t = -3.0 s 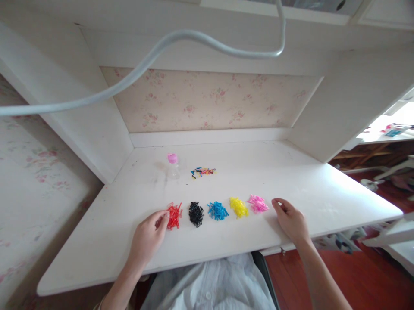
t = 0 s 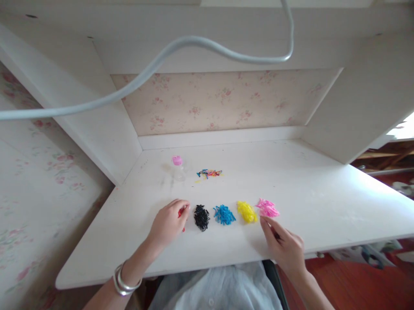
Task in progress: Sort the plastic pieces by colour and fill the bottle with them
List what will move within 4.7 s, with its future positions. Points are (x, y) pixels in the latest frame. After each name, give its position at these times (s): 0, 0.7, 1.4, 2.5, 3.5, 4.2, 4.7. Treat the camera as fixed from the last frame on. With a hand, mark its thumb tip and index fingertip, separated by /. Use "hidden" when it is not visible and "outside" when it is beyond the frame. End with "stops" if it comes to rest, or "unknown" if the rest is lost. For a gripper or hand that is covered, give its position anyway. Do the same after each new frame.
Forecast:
yellow plastic piece: hidden (208, 181) (237, 194) hidden hidden hidden hidden
left hand: (189, 207)/(191, 208) (208, 187)/(210, 189) (234, 195)/(238, 197) (156, 219)/(159, 216) (158, 220)/(162, 218) stops
right hand: (263, 225)/(261, 220) (265, 226)/(261, 220) (263, 224)/(261, 220) (206, 179)/(207, 179) (207, 175)/(209, 173) stops

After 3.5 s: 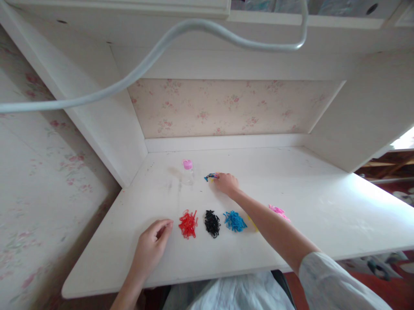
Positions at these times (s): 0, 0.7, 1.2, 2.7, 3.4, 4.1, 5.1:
pink plastic piece: hidden hidden hidden hidden (220, 176) (273, 205) hidden
left hand: (170, 225)/(173, 223) (171, 226)/(174, 223) (172, 226)/(175, 225) (214, 193)/(216, 196) (220, 183)/(223, 184) (274, 207)/(272, 208) (168, 222)/(167, 220)
right hand: (216, 179)/(217, 178) (219, 180)/(217, 180) (218, 179)/(217, 180) (295, 208)/(293, 209) (305, 211)/(301, 211) (305, 211)/(300, 211) (267, 196)/(264, 198)

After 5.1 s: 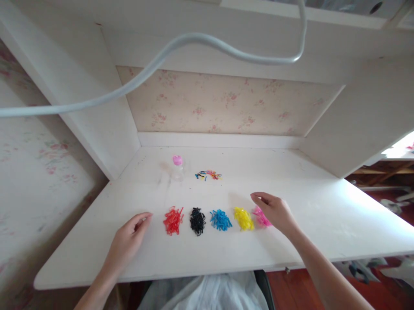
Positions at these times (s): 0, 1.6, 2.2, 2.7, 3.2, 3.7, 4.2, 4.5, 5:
red plastic piece: hidden hidden hidden hidden hidden hidden (210, 174) (197, 185) (178, 208)
left hand: (150, 218)/(150, 216) (149, 219)/(151, 220) (155, 216)/(157, 218) (210, 188)/(211, 189) (215, 176)/(213, 177) (217, 178)/(213, 177) (210, 175)/(212, 175) (195, 186)/(196, 186) (173, 207)/(177, 211)
right hand: (254, 197)/(251, 199) (184, 210)/(187, 217) (246, 200)/(245, 202) unknown

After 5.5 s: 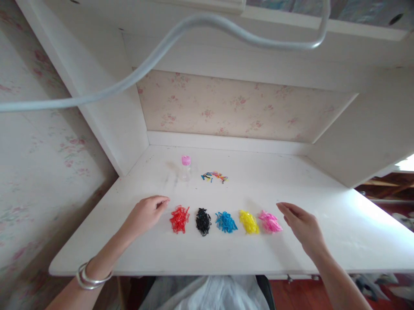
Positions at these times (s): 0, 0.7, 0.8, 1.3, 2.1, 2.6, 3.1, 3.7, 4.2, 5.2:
black plastic piece: hidden hidden (223, 180) (219, 187) (210, 211) hidden hidden hidden hidden hidden
yellow plastic piece: (208, 180) (208, 180) (208, 180) (208, 180) (208, 180) (208, 180) (208, 180) (207, 176) (240, 209) hidden
left hand: (169, 203)/(172, 203) (153, 219)/(155, 216) (153, 219)/(155, 216) (153, 218)/(156, 215) (154, 218)/(157, 216) (190, 204)/(192, 206) (211, 182)/(208, 182) (207, 180)/(206, 180) (239, 206)/(239, 209) (187, 211)/(187, 212)
right hand: (278, 206)/(276, 206) (224, 183)/(224, 183) (224, 182)/(224, 183) (222, 189)/(221, 192) (216, 213)/(218, 221) (277, 215)/(275, 214) (286, 222)/(282, 221) (285, 222)/(281, 221) (282, 222)/(279, 222) (272, 222)/(268, 222)

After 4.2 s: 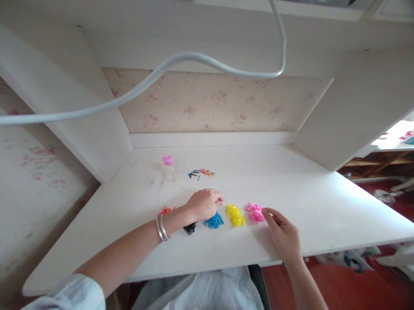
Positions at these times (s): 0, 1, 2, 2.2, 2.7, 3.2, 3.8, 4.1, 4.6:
blue plastic piece: (199, 177) (199, 177) (199, 177) (199, 177) (199, 177) (214, 201) (220, 212) stops
left hand: (222, 201)/(223, 204) (167, 213)/(168, 213) (144, 221)/(148, 220) (144, 221)/(148, 220) (145, 222)/(149, 220) (147, 222)/(149, 221) (148, 220)/(149, 219) (166, 209)/(169, 210) (192, 181)/(189, 182)
right hand: (264, 212)/(263, 212) (253, 213)/(252, 213) (200, 201)/(195, 205) (200, 186)/(200, 187) (199, 177)/(200, 178) (217, 203)/(215, 209) (225, 213)/(228, 223) (247, 210)/(245, 211) (260, 219)/(259, 218)

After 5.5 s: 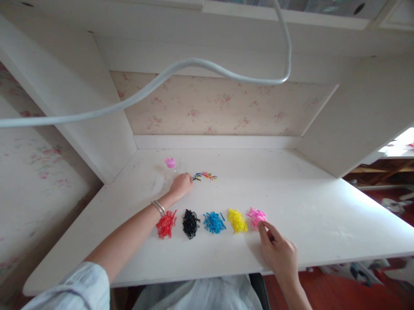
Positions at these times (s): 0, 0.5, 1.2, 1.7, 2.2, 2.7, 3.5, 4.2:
blue plastic piece: (192, 178) (191, 179) (210, 193) (215, 208) stops
yellow plastic piece: hidden hidden hidden hidden hidden (210, 180) (247, 202) (248, 218)
left hand: (193, 182)/(191, 179) (193, 182)/(190, 179) (208, 193)/(209, 194) (212, 207)/(215, 211) (163, 209)/(167, 211) (131, 225)/(133, 223) (135, 225)/(138, 224) (139, 227)/(141, 225)
right hand: (260, 226)/(259, 225) (259, 227)/(258, 225) (258, 227)/(257, 226) (258, 227)/(257, 226) (256, 209)/(253, 208) (211, 183)/(210, 183) (249, 202)/(248, 203) (256, 221)/(253, 223)

